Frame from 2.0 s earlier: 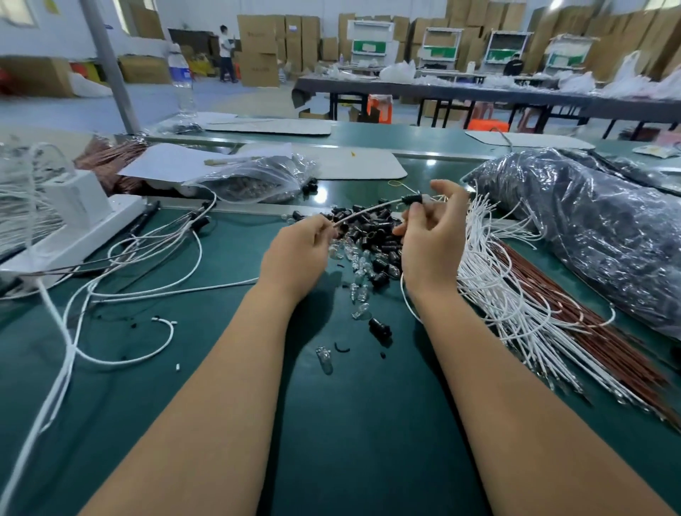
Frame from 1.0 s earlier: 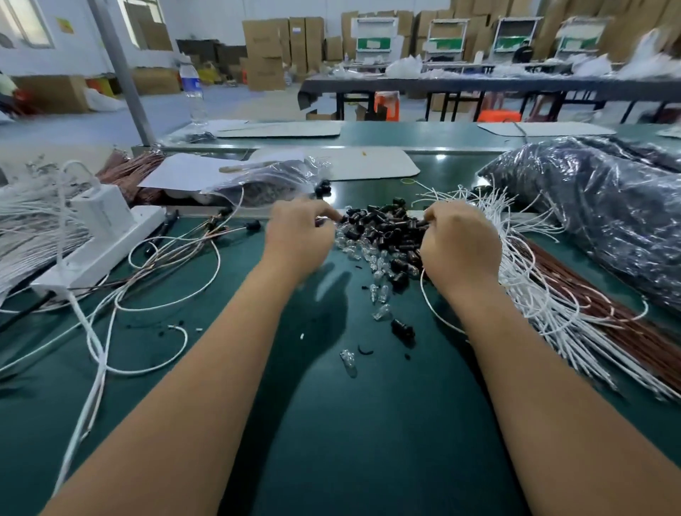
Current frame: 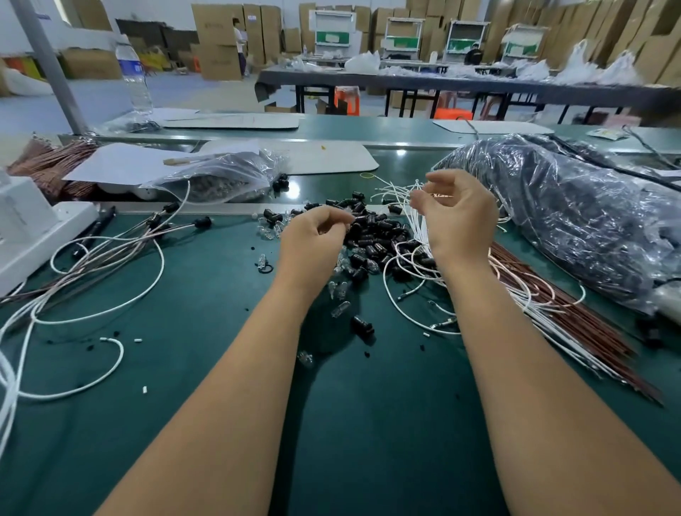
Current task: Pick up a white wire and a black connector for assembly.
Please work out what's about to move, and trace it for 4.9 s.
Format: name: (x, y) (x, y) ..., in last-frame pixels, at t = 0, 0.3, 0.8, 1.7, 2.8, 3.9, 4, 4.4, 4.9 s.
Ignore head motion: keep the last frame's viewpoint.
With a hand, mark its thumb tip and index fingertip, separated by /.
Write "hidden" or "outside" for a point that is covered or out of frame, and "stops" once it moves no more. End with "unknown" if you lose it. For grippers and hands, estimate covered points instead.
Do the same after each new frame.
thin brown wires: (452, 207) (407, 217) (410, 223) (363, 207) (396, 215) (383, 211) stops
black socket connector: hidden hidden hidden hidden (326, 223) (329, 206) (334, 208) (339, 207) (340, 208)
left hand: (338, 225)/(355, 221) (365, 227)/(366, 216) (371, 238)/(366, 224) (291, 181)/(286, 186) (334, 231)/(333, 219) (326, 217)/(318, 197) (330, 219)/(323, 199) (335, 219)/(327, 199) (339, 221)/(328, 194)
right hand: (413, 189)/(425, 176) (351, 209)/(357, 208) (348, 214)/(354, 215) (394, 219)/(385, 214) (377, 201)/(370, 198) (369, 206)/(360, 205) (365, 208)/(357, 206) stops

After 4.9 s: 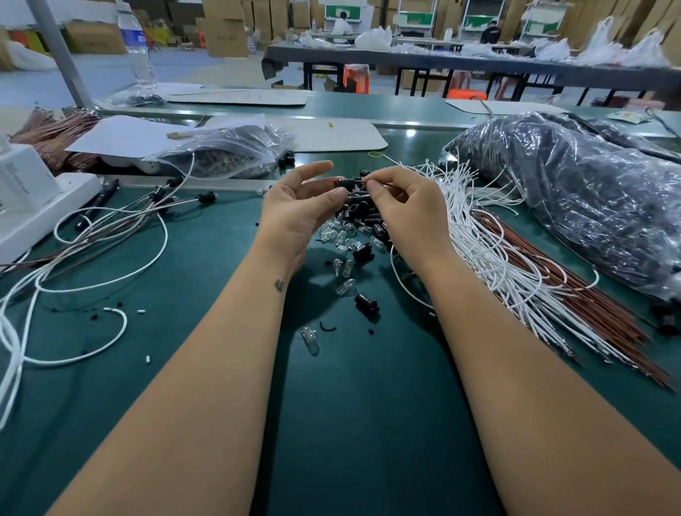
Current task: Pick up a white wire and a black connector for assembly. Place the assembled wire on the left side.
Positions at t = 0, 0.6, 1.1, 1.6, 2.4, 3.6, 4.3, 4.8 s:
thin brown wires: (388, 189) (385, 195) (375, 195) (365, 198) (318, 187) (281, 223) (281, 223) (290, 219)
black socket connector: (346, 184) (345, 186) (354, 193) (346, 199) (364, 199) (345, 194) (346, 193) (354, 193)
left hand: (345, 197)/(334, 169) (343, 196)/(336, 168) (347, 199)/(337, 173) (339, 197)/(342, 188) (273, 181)/(269, 169) (330, 195)/(335, 196) (330, 194)/(336, 192) (338, 196)/(343, 197)
right hand: (370, 182)/(362, 183) (367, 189)/(359, 186) (367, 198)/(352, 175) (351, 203)/(350, 200) (362, 197)/(368, 201) (370, 188)/(367, 193) stops

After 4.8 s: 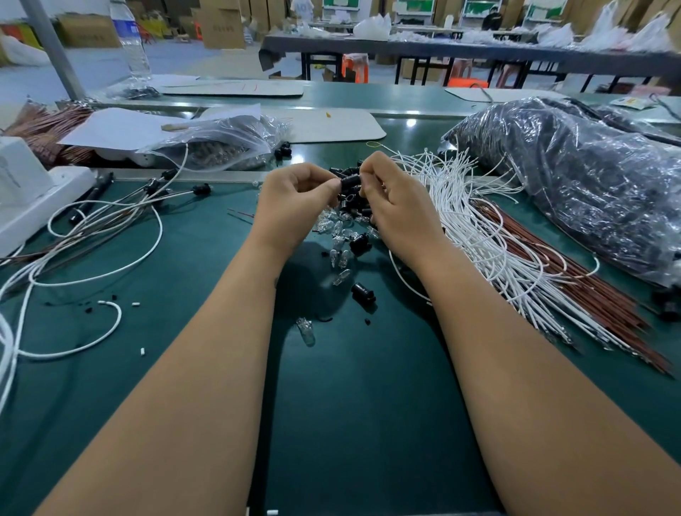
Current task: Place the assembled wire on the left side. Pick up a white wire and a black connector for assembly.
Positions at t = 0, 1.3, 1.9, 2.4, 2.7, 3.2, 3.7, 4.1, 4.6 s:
thin brown wires: (285, 210) (295, 217) (276, 196) (313, 202) (280, 199) (265, 216) (265, 217) (259, 217) (273, 213)
black socket connector: (350, 182) (360, 192) (326, 135) (362, 148) (321, 144) (329, 166) (335, 176) (331, 176) (344, 176)
white wire: hidden (441, 204) (416, 178) (388, 159) (385, 148) (362, 190) (365, 194) (375, 183) (388, 196)
left hand: (334, 185)/(339, 187) (352, 193)/(353, 198) (313, 143)/(315, 147) (349, 157)/(355, 166) (309, 154)/(315, 160) (316, 166)/(314, 174) (321, 175)/(319, 184) (318, 174)/(318, 182) (331, 182)/(337, 179)
right hand: (364, 172)/(364, 186) (429, 211)/(440, 219) (382, 169)/(381, 180) (387, 150)/(389, 162) (404, 142)/(400, 152) (383, 182)/(369, 160) (342, 194)/(331, 193) (365, 171)/(359, 177) (373, 161)/(367, 171)

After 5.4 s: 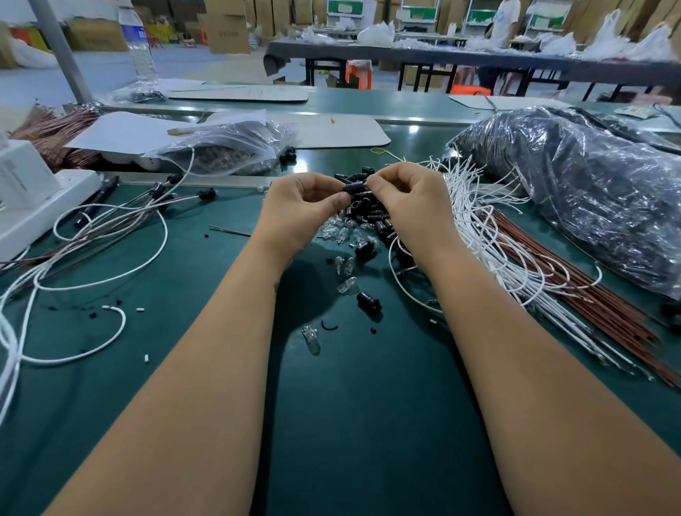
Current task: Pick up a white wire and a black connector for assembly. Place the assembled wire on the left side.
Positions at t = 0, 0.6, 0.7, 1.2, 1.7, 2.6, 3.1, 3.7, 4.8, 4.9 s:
thin brown wires: (279, 221) (280, 222) (280, 222) (274, 220) (277, 219) (280, 219) (277, 222) (277, 224) (306, 189) (307, 195)
black socket connector: (354, 187) (355, 188) (355, 186) (345, 181) (351, 181) (351, 182) (351, 194) (359, 194) (379, 193) (379, 201)
white wire: (396, 213) (395, 215) (395, 215) (387, 206) (391, 205) (391, 195) (390, 203) (389, 206) (323, 193) (318, 200)
left hand: (348, 201)/(347, 192) (346, 194)/(345, 192) (345, 193)/(343, 191) (334, 185)/(336, 184) (342, 189)/(341, 185) (339, 186)/(341, 188) (340, 198)/(340, 193) (347, 205)/(348, 194) (294, 184)/(298, 188) (287, 193)/(295, 197)
right hand: (371, 178)/(368, 186) (372, 182)/(367, 186) (371, 180)/(373, 183) (368, 186)/(361, 183) (379, 181)/(364, 179) (377, 187)/(368, 183) (368, 183)/(365, 191) (360, 197)/(350, 189) (385, 188)/(385, 188) (382, 199)/(379, 201)

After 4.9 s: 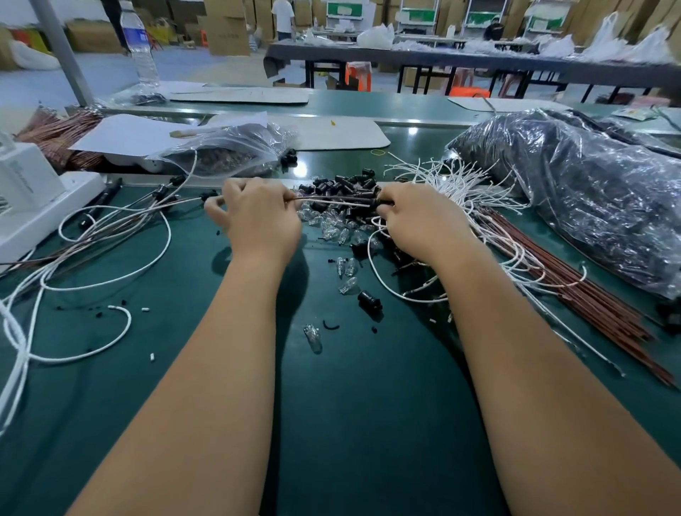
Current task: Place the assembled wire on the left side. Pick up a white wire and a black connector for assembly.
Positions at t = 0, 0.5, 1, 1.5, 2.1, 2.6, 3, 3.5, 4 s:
thin brown wires: (309, 197) (319, 186) (275, 221) (275, 222) (286, 226) (281, 226) (283, 224) (283, 225) (274, 222)
black socket connector: (379, 202) (399, 181) (346, 198) (350, 195) (356, 197) (356, 198) (354, 190) (355, 194) (333, 179)
white wire: (319, 201) (261, 198) (248, 243) (249, 243) (239, 263) (237, 265) (237, 267) (226, 277) (227, 270)
left hand: (289, 195)/(296, 198) (307, 200)/(316, 157) (334, 204)/(335, 194) (336, 202)/(338, 193) (342, 207)/(345, 217) (344, 204)/(345, 208) (344, 196)/(344, 202) (339, 204)/(347, 198) (323, 185)/(334, 182)
right hand: (382, 200)/(379, 202) (399, 183)/(399, 184) (359, 205)/(361, 201) (368, 192)/(365, 198) (374, 189)/(370, 191) (369, 198)/(368, 201) (372, 187)/(366, 187) (364, 187)/(363, 189) (349, 230)/(345, 231)

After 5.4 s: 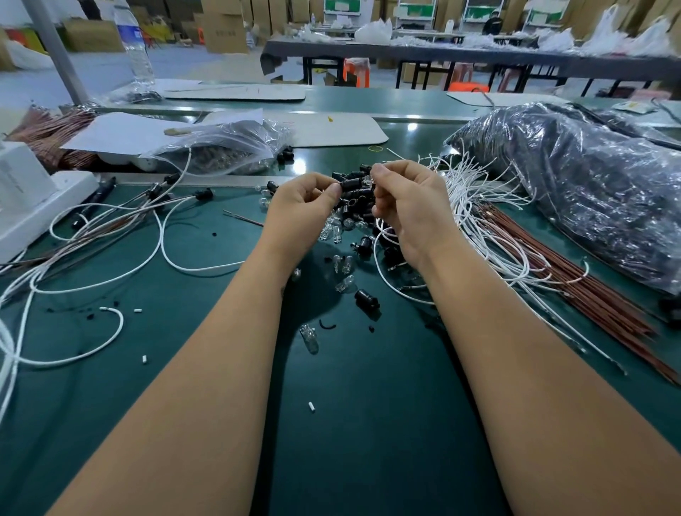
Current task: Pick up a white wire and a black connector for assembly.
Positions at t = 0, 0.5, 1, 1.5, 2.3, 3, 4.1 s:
right hand: (372, 171)/(373, 176) (368, 174)/(372, 178) (368, 182)/(368, 186) (364, 187)/(363, 194) (361, 183)/(361, 190) (366, 179)/(361, 180) (379, 173)/(373, 176)

